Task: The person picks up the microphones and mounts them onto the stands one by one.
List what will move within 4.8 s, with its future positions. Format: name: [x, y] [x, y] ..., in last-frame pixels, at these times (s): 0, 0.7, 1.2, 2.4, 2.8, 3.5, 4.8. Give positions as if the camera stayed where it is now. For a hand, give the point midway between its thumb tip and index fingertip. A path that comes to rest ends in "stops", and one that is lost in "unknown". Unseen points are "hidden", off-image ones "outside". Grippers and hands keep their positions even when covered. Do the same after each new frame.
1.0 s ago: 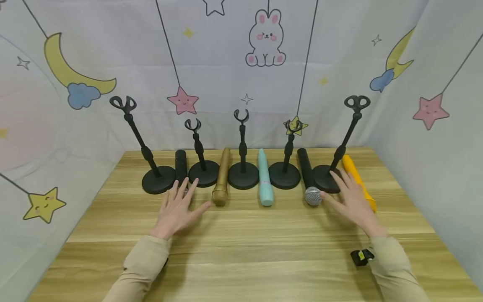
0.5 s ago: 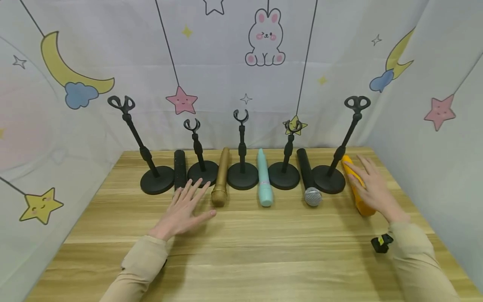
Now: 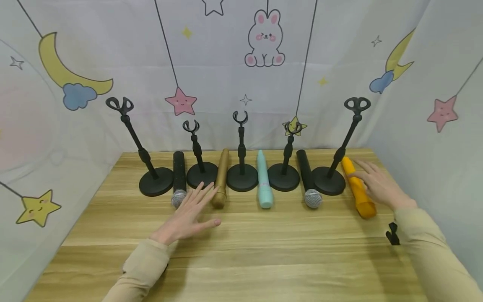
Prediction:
orange microphone: [358, 187] [359, 187] [360, 188] [378, 174] [389, 159] [366, 159] [368, 160]
right hand: [351, 179] [350, 182] [352, 188] [359, 167] [367, 157] [342, 153] [346, 157]

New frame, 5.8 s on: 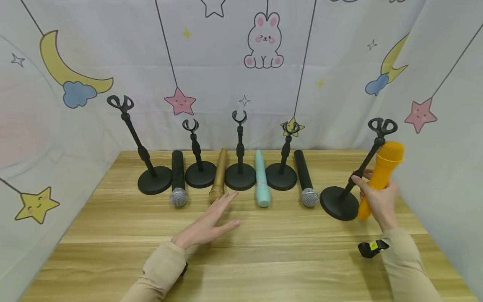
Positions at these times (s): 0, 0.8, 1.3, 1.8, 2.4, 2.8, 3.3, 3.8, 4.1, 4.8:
orange microphone: [379, 179] [385, 192] [378, 199] [358, 199] [331, 190] [321, 184] [317, 182] [337, 167] [343, 144] [340, 120]
black microphone stand: [356, 177] [357, 193] [349, 202] [329, 206] [306, 198] [298, 191] [295, 186] stops
right hand: [352, 174] [355, 192] [349, 200] [329, 202] [306, 195] [297, 188] [296, 183] [314, 168] [322, 144] [316, 114]

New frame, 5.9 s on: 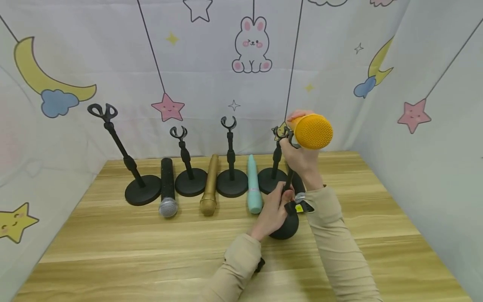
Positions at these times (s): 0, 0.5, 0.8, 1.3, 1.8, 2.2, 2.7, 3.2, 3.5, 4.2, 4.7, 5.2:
orange microphone: [306, 128] [307, 130] [306, 135] [309, 134] [305, 134] [305, 134] [306, 133] [309, 134] [309, 134] [313, 137] [311, 134] [310, 134]
right hand: [282, 127] [282, 130] [281, 131] [282, 130] [281, 131] [281, 132] [281, 132] [281, 132] [281, 132] [277, 136] [277, 139] [284, 141]

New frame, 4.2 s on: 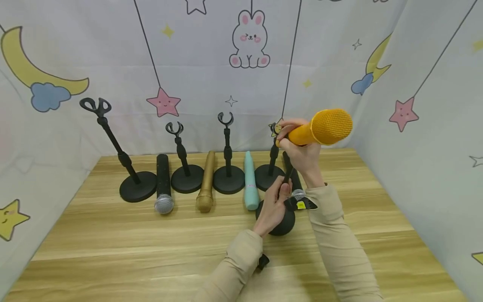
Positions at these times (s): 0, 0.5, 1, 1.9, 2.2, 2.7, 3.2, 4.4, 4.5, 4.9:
left hand: [286, 186] [286, 186] [286, 186] [283, 197] [282, 202] [283, 201] [282, 203] stops
right hand: [275, 132] [275, 135] [282, 137] [286, 166] [274, 186] [274, 190] stops

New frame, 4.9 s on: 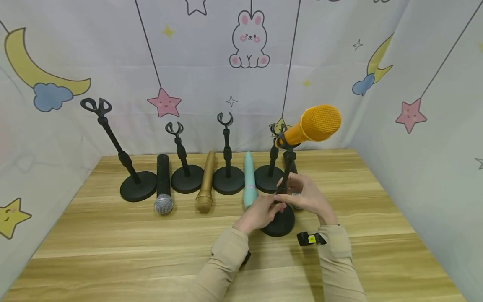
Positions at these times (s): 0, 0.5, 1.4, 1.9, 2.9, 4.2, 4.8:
orange microphone: [305, 130] [305, 129] [301, 143] [298, 148] stops

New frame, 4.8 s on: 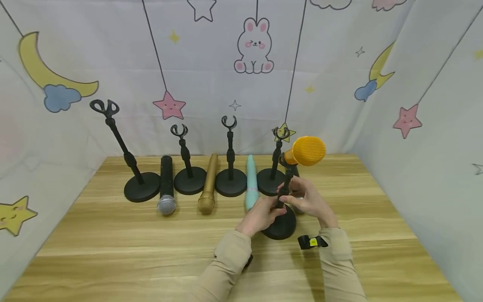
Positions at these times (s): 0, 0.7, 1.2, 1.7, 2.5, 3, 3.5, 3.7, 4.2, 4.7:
orange microphone: [300, 154] [300, 155] [308, 159] [329, 171] [388, 168] [387, 151] [374, 135] [369, 132] [360, 124] [358, 122]
black microphone stand: [285, 193] [285, 192] [289, 197] [303, 205] [344, 204] [348, 188] [342, 173] [340, 169] [335, 161] [333, 159]
left hand: [281, 208] [278, 206] [253, 218] [242, 223] stops
right hand: [276, 193] [275, 193] [279, 198] [293, 207] [332, 205] [335, 188] [330, 172] [328, 168] [323, 160] [321, 157]

